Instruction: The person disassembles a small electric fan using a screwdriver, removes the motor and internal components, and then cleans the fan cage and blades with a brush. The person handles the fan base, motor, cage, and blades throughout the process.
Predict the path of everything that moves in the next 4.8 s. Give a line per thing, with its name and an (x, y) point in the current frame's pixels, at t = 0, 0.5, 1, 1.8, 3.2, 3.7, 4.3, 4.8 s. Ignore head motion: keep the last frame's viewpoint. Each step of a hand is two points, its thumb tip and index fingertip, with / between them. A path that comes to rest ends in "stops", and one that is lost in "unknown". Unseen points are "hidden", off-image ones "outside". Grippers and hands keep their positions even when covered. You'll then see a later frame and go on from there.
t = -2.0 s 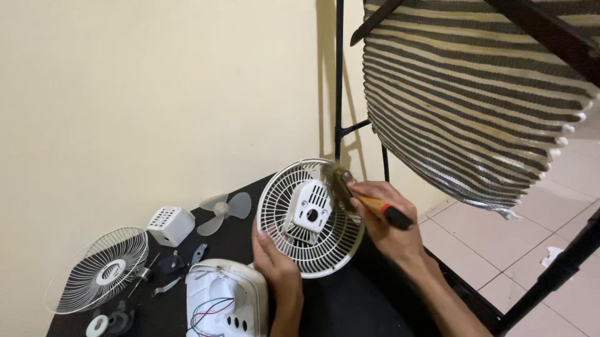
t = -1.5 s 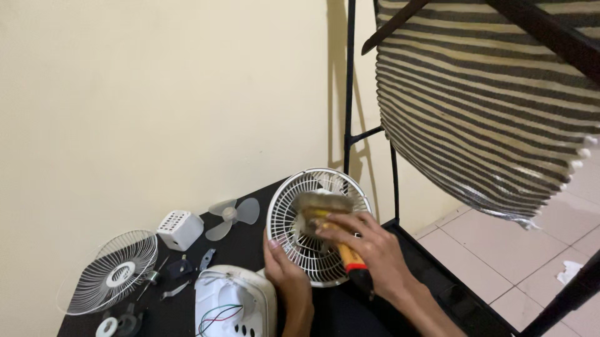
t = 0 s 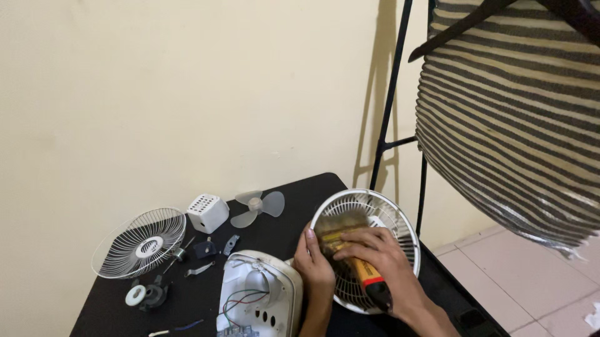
white fan cage with vented motor cover: (366, 248) (355, 249) (355, 242) (345, 233) (374, 225) (348, 226) (337, 219) (349, 229)
wide paintbrush with wooden handle: (352, 251) (372, 231) (377, 226) (379, 233) (372, 230) (380, 256) (398, 218) (361, 229)
left hand: (306, 231)/(314, 222) (306, 230)/(310, 218) (307, 229)/(305, 216) (301, 234)/(298, 217) (307, 230)/(317, 212) (297, 228)/(297, 212) (285, 230)/(288, 212) (302, 231)/(299, 217)
right hand: (355, 282)/(338, 252) (377, 253)/(362, 236) (376, 245)/(364, 223) (373, 244)/(377, 230) (371, 230)/(369, 216) (384, 268)/(370, 260) (400, 225)/(395, 221) (361, 241)/(354, 226)

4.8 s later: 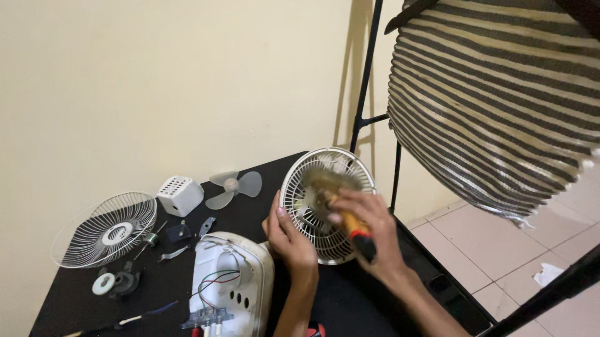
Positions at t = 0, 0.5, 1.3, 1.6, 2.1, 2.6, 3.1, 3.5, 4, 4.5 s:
white fan cage with vented motor cover: (327, 206) (313, 198) (298, 166) (302, 161) (304, 161) (300, 165) stops
wide paintbrush with wooden handle: (339, 206) (346, 217) (393, 199) (388, 205) (381, 209) (372, 211) (366, 216) (364, 224) (361, 219) (360, 218)
left hand: (279, 210)/(277, 196) (258, 219)/(262, 205) (283, 187)/(265, 191) (289, 165)/(273, 176) (291, 175)/(275, 181) (265, 146)/(249, 151) (230, 196)/(224, 186) (239, 203)/(234, 178) (237, 202)/(233, 186) (231, 196)/(220, 174)
right hand: (339, 218)/(333, 203) (351, 208)/(345, 199) (427, 193)/(404, 189) (417, 200)/(396, 197) (409, 200)/(388, 199) (399, 199)/(379, 200) (390, 200)/(372, 204) (384, 204)/(368, 210) (380, 199)/(365, 206) (380, 198)/(364, 205)

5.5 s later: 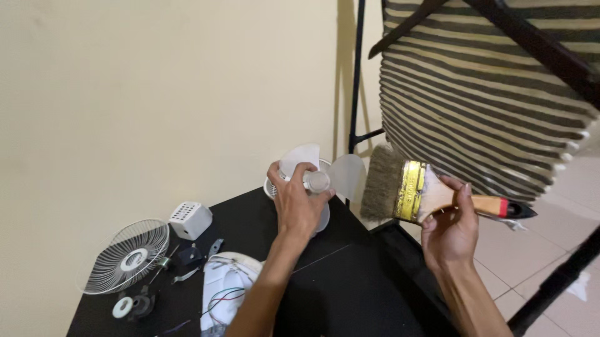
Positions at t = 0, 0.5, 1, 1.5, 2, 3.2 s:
wide paintbrush with wooden handle: (427, 194) (419, 217) (405, 221) (378, 237) (372, 241) (374, 240)
translucent three-blade fan propeller: (317, 182) (348, 228) (342, 232) (333, 232) (325, 233) (326, 234)
left hand: (332, 196)/(310, 168) (358, 234)/(298, 221) (346, 237)/(294, 232) (341, 236)/(333, 233) (331, 237)/(321, 236) (332, 240)/(320, 240)
right hand: (470, 187)/(442, 184) (436, 205)/(424, 201) (407, 221)/(408, 205) (369, 240)/(373, 219) (366, 247)/(364, 231) (372, 239)/(368, 230)

